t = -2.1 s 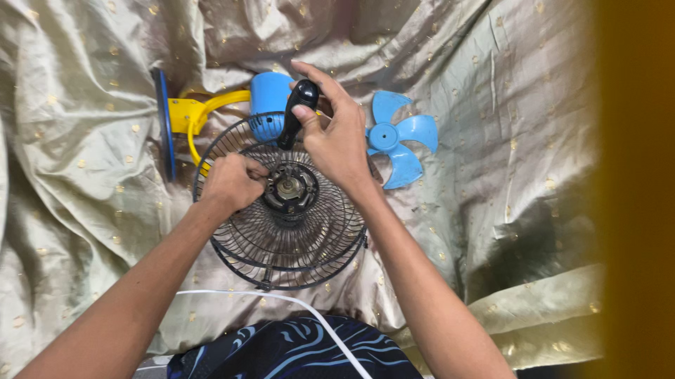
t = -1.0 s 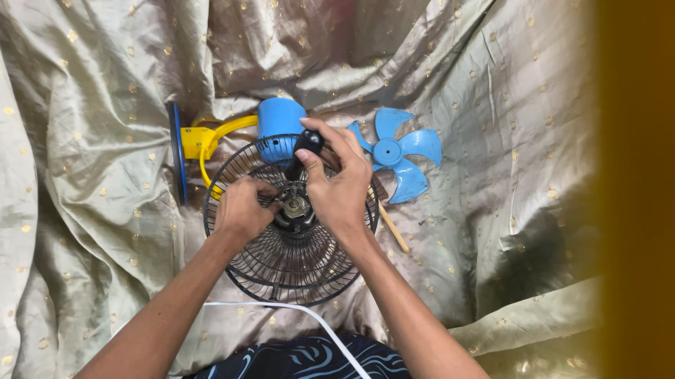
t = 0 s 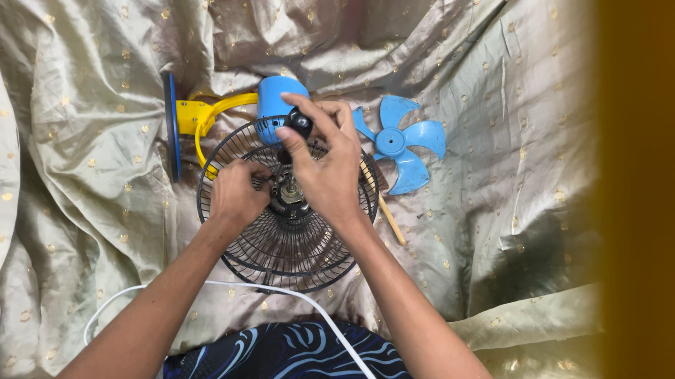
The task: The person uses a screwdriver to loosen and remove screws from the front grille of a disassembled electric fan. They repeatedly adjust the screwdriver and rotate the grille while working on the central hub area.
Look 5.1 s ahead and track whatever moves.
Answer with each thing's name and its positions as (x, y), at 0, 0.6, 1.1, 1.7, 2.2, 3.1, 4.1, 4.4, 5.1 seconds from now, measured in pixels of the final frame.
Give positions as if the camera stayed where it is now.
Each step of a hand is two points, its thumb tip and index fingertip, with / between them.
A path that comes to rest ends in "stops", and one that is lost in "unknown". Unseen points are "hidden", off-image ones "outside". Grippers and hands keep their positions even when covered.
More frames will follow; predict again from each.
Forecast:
black-handled screwdriver: (294, 133) (312, 144) (319, 143) (324, 139) (318, 140) (311, 141) (324, 137) stops
right hand: (283, 132)/(287, 95) (317, 135)/(326, 97) (333, 130)/(340, 97) (338, 128)/(350, 95) (321, 120)/(339, 98) (315, 135)/(310, 97) (337, 126)/(339, 91) (332, 125)/(342, 88) (326, 126)/(344, 97)

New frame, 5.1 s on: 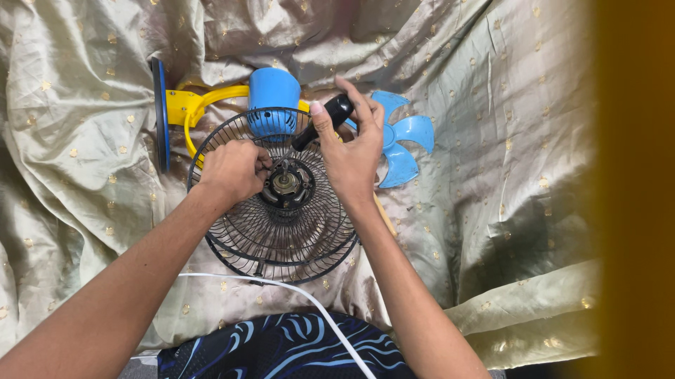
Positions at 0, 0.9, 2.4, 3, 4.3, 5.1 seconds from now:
black-handled screwdriver: (316, 126) (316, 123) (324, 127) (329, 123) (311, 122) (312, 113)
right hand: (321, 113)/(339, 84) (320, 110)/(336, 81) (333, 111)/(349, 88) (333, 108)/(346, 85) (317, 107)/(333, 66) (310, 101)/(326, 69)

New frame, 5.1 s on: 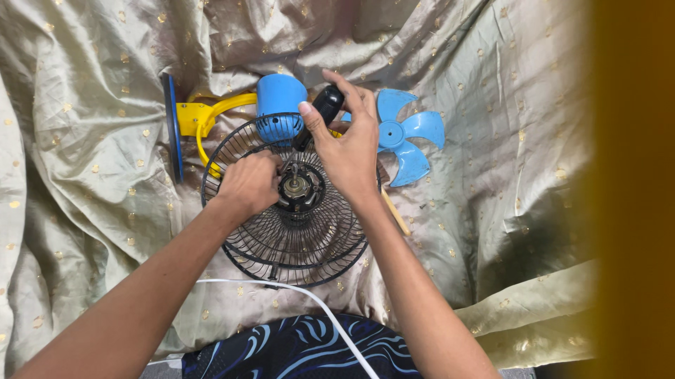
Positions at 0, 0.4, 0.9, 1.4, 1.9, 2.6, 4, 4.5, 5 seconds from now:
black-handled screwdriver: (315, 119) (316, 122) (318, 127) (314, 128) (319, 131) (328, 129) (342, 138) (338, 136) (345, 144)
right hand: (313, 107)/(327, 76) (319, 111)/(334, 74) (319, 119)/(332, 85) (312, 118)/(327, 91) (325, 116)/(338, 86) (335, 115)/(352, 83) (354, 131)/(369, 96) (348, 133)/(353, 97) (351, 141)/(357, 106)

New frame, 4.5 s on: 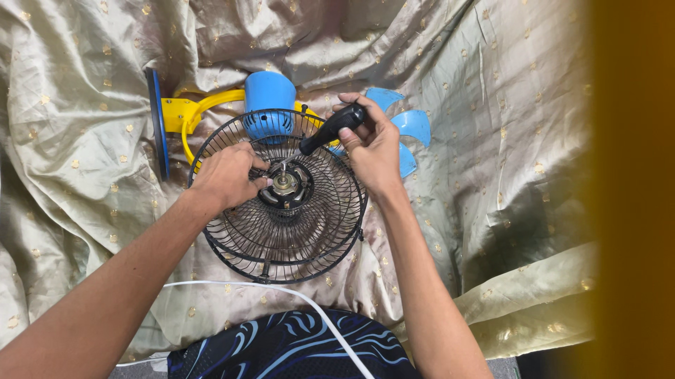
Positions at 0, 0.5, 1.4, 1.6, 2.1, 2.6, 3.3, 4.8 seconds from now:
black-handled screwdriver: (328, 131) (335, 138) (329, 138) (327, 141) (328, 146) (326, 146) (325, 148) (332, 178)
left hand: (267, 185)/(265, 169) (267, 184)/(265, 169) (270, 182)/(268, 167) (272, 183)/(264, 164) (272, 184)/(265, 165) (278, 199)/(263, 172) (277, 199)/(264, 169) (259, 186)/(263, 178)
right hand: (338, 128)/(343, 92) (341, 136)/(346, 101) (325, 119)/(340, 134) (331, 130)/(344, 139) (321, 153)/(330, 141) (345, 160)/(315, 144) (340, 156)/(323, 144) (336, 187)/(335, 172)

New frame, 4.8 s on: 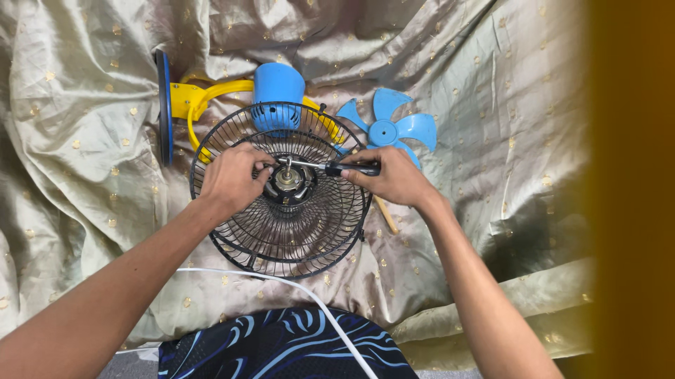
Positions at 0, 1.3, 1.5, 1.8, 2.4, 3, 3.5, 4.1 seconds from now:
black-handled screwdriver: (342, 168) (345, 170) (345, 166) (344, 166) (347, 161) (331, 148) (348, 142) (321, 150)
left hand: (266, 173)/(271, 164) (281, 217)/(266, 148) (283, 215)/(264, 146) (283, 217)/(270, 148) (284, 216)/(269, 148) (280, 218)/(269, 152) (278, 215)/(270, 152) (274, 210)/(266, 158)
right hand: (346, 178)/(344, 163) (350, 182)/(347, 164) (351, 180)/(346, 160) (349, 179)/(344, 160) (354, 175)/(345, 154) (338, 151)/(333, 146) (344, 121)/(337, 146) (334, 155)/(310, 152)

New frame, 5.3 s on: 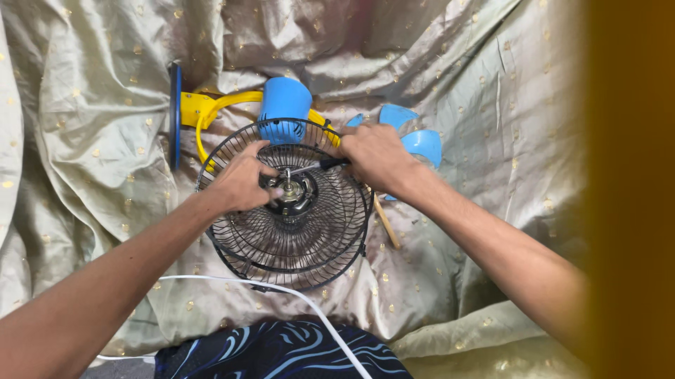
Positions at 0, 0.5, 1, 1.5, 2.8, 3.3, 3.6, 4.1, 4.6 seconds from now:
black-handled screwdriver: (332, 162) (337, 133) (313, 120) (327, 129) (330, 120) (319, 125) (336, 130) (311, 111) (312, 118)
left hand: (280, 196)/(277, 176) (281, 186)/(275, 175) (284, 184)/(276, 171) (275, 178)/(282, 161) (281, 177)/(280, 160) (280, 181)/(274, 164) (285, 177)/(284, 155) (273, 173)/(267, 156) (282, 177)/(271, 168)
right hand: (344, 174)/(342, 156) (340, 110)/(359, 94) (310, 118)/(300, 80) (329, 121)/(342, 74) (338, 102)/(338, 78) (323, 123)/(322, 89) (342, 108)/(359, 95) (323, 97)/(337, 83) (320, 108)/(310, 78)

